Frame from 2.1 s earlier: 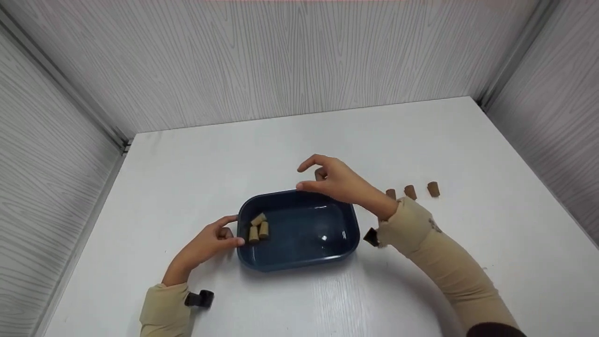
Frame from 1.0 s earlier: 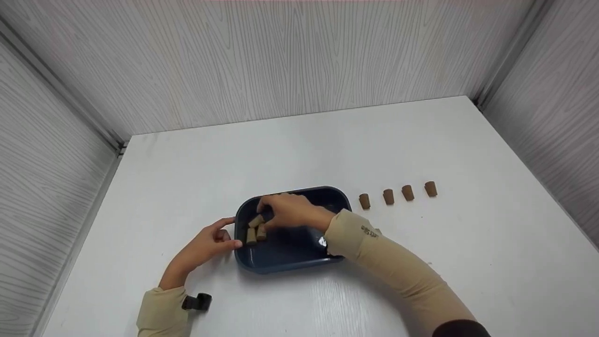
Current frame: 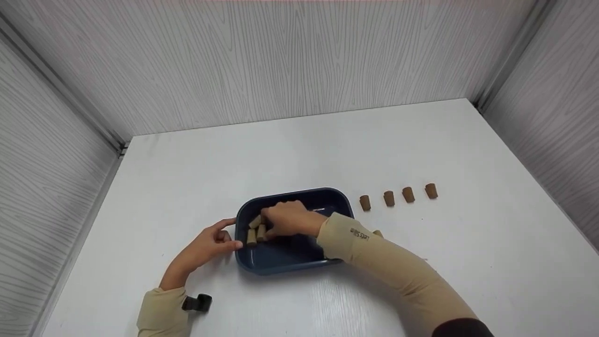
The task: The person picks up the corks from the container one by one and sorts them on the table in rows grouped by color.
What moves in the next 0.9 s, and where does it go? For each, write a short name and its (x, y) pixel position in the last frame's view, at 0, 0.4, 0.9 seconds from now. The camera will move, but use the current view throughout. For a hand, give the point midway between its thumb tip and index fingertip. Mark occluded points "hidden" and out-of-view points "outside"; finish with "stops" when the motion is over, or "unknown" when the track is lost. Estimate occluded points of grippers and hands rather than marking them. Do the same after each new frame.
light tan cork: (261, 233) (262, 232) (271, 203)
right hand: (261, 226) (261, 226) (271, 199)

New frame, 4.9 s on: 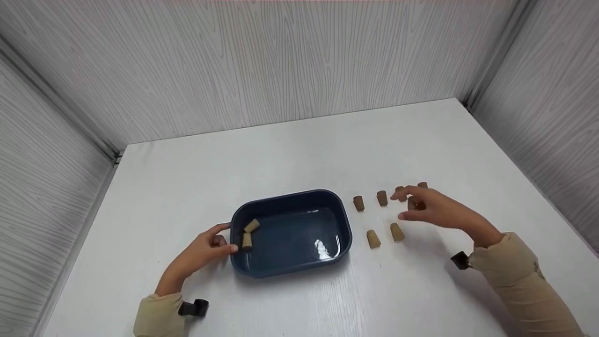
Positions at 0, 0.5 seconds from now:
right hand: (391, 205) (371, 182)

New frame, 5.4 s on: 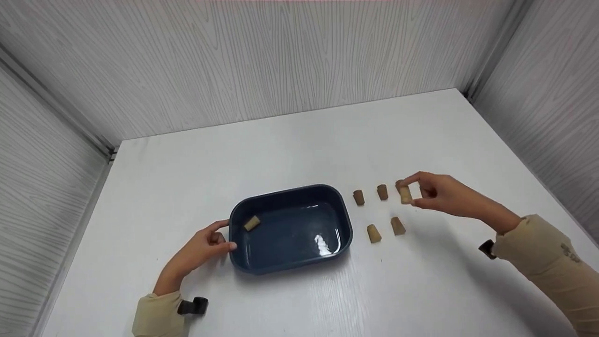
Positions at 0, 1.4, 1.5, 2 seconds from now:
light tan cork: (405, 195) (418, 220) stops
right hand: (403, 192) (414, 215) (413, 214) (405, 194)

